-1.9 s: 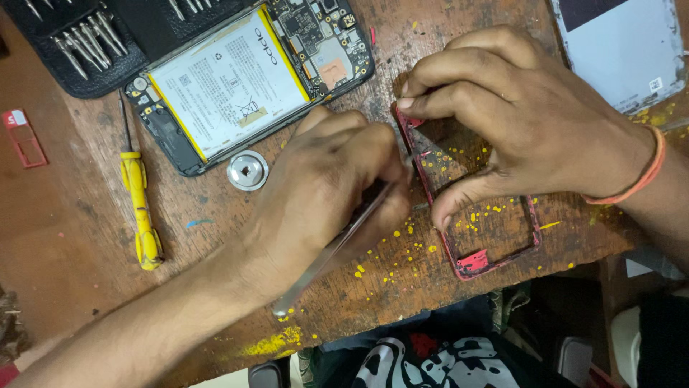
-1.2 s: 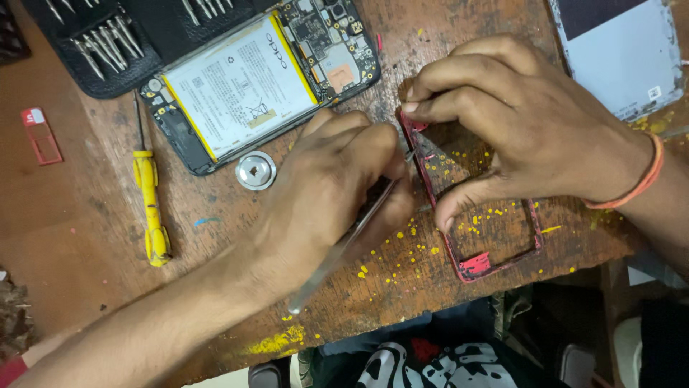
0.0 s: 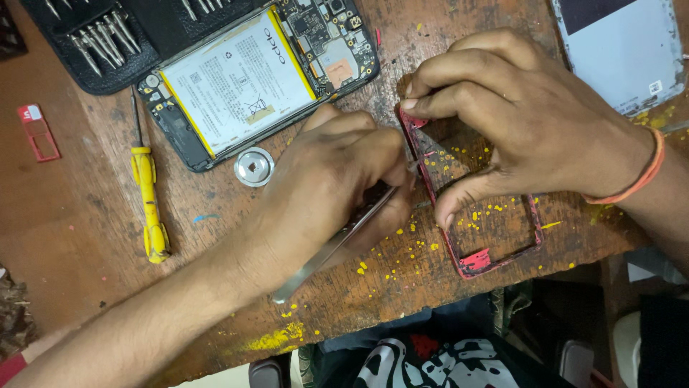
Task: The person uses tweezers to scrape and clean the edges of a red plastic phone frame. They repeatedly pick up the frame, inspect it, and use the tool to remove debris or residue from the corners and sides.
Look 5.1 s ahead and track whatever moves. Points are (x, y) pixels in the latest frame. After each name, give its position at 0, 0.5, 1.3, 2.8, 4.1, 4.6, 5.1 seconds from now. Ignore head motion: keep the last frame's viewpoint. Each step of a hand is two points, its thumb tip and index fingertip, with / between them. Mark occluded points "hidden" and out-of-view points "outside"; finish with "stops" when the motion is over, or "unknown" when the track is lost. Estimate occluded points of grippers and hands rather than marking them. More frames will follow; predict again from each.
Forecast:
red plastic phone frame: (470, 185) (470, 182) (473, 186) (485, 192) (462, 171) stops
metal tweezers: (344, 232) (349, 230) (389, 236) (373, 232) hidden hidden hidden
left hand: (402, 205)/(385, 191) (401, 202)/(387, 184) (397, 220)/(402, 203) (342, 156)/(330, 121) unknown
right hand: (460, 221)/(419, 112) (451, 224)/(421, 112) (470, 233)/(432, 131) (465, 210)/(445, 150) outside/(453, 333) outside/(265, 359) outside/(556, 378)

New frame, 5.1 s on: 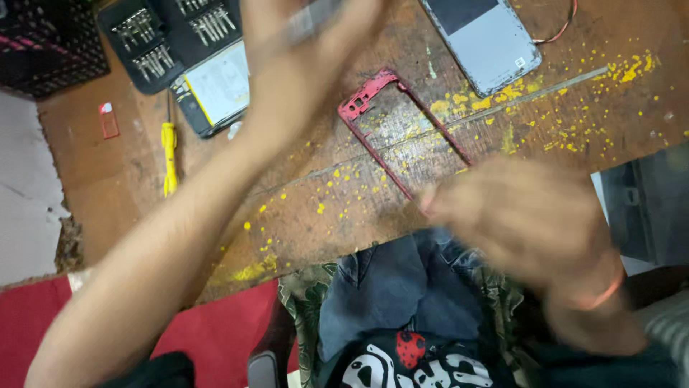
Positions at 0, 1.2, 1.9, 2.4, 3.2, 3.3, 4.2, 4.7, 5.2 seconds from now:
red plastic phone frame: (409, 140) (397, 146) stops
right hand: (433, 227)/(436, 217) (431, 129)/(382, 46) (425, 133)/(390, 50) (420, 134)/(391, 47) (423, 131)/(404, 46) (424, 128)/(404, 43) (423, 129)/(403, 49) stops

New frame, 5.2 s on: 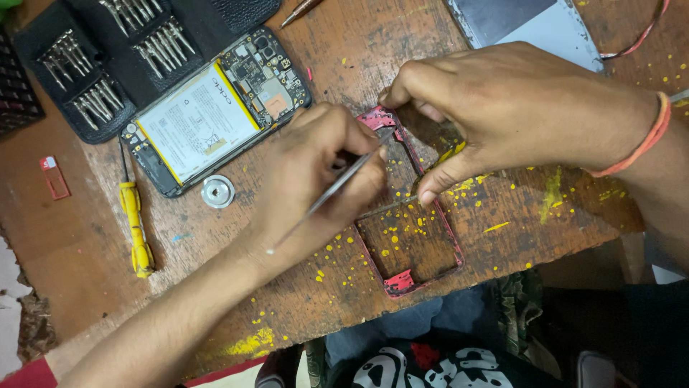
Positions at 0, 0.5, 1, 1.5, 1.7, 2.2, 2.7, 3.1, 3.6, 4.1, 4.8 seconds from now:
left hand: (380, 166)/(358, 161) (386, 175)/(365, 167) (386, 175)/(364, 168) (388, 178)/(366, 171) (388, 179)/(368, 171) (390, 180)/(367, 176) (389, 183)/(370, 173) (390, 178)/(368, 169) (389, 180)/(366, 174) (387, 175)/(363, 170) (369, 139)/(352, 123)
right hand: (429, 202)/(403, 99) (433, 203)/(406, 102) (430, 204)/(409, 105) (432, 206)/(403, 103) (431, 204)/(409, 103) (430, 204)/(410, 106) (437, 200)/(416, 105) (431, 199)/(413, 103) (434, 200)/(415, 103) (430, 198)/(411, 100) (419, 169)/(411, 114)

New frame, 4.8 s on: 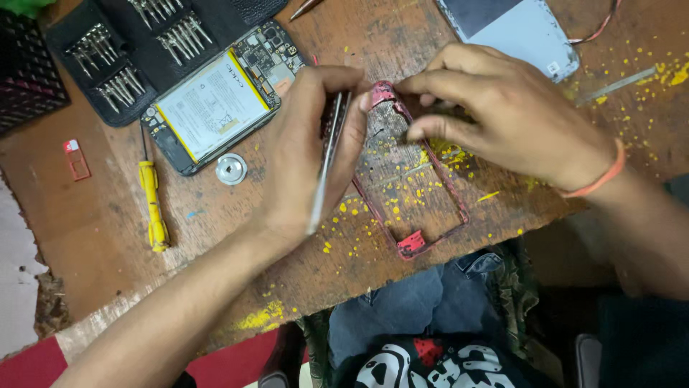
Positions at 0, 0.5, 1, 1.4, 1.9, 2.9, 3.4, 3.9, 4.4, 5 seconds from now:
red plastic phone frame: (401, 172) (412, 182) (409, 184) (408, 184) (406, 184) (409, 184) (402, 188) stops
metal tweezers: (328, 156) (354, 152) (354, 151) (352, 154) (351, 152) (352, 150) (353, 153) stops
left hand: (368, 104)/(353, 90) (371, 128)/(372, 90) (366, 129)/(370, 90) (366, 127)/(373, 94) (363, 124)/(372, 93) (365, 126)/(373, 93) (366, 125)/(375, 94) stops
right hand: (413, 137)/(404, 88) (410, 117)/(417, 110) (408, 124)/(422, 116) (415, 121)/(420, 110) (458, 120)/(462, 111) (425, 144)/(417, 122) (440, 141)/(412, 121) (427, 140)/(410, 125) (434, 137)/(413, 122) (428, 137)/(409, 124)

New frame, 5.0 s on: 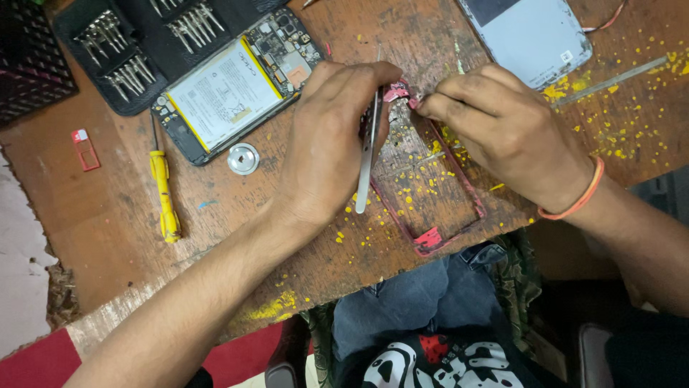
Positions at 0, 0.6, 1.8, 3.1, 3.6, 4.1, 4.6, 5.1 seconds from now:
right hand: (440, 118)/(422, 104) (449, 119)/(428, 105) (453, 110)/(430, 92) (453, 116)/(427, 102) (459, 110)/(435, 105) (446, 122)/(421, 99) (445, 120)/(437, 107) (451, 123)/(425, 99)

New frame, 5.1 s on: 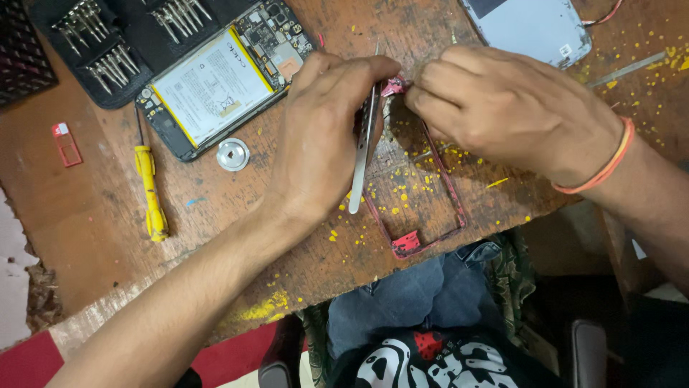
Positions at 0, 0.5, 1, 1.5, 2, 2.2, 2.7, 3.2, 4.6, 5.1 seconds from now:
red plastic phone frame: (401, 168) (401, 157) (401, 157) (399, 158) (409, 152) (387, 137) (364, 114) (350, 124) (391, 20) outside
metal tweezers: (365, 134) (364, 125) (367, 126) (365, 127) (354, 138) (316, 116) (221, 192) (212, 187) (268, 179) (287, 183)
left hand: (371, 109)/(389, 72) (371, 103)/(386, 64) (371, 98)/(389, 60) (373, 96)/(387, 59) (370, 92)/(371, 51) (346, 83)/(326, 32) (310, 150)/(315, 113) (295, 143)/(304, 111) (273, 159)/(298, 116) (274, 124)/(269, 115)
right hand: (445, 125)/(419, 100) (439, 107)/(419, 84) (451, 104)/(442, 85) (466, 107)/(433, 91) (413, 128)/(418, 69) (400, 94)/(390, 91) (361, 91)/(333, 67) (360, 94)/(330, 82) outside outside

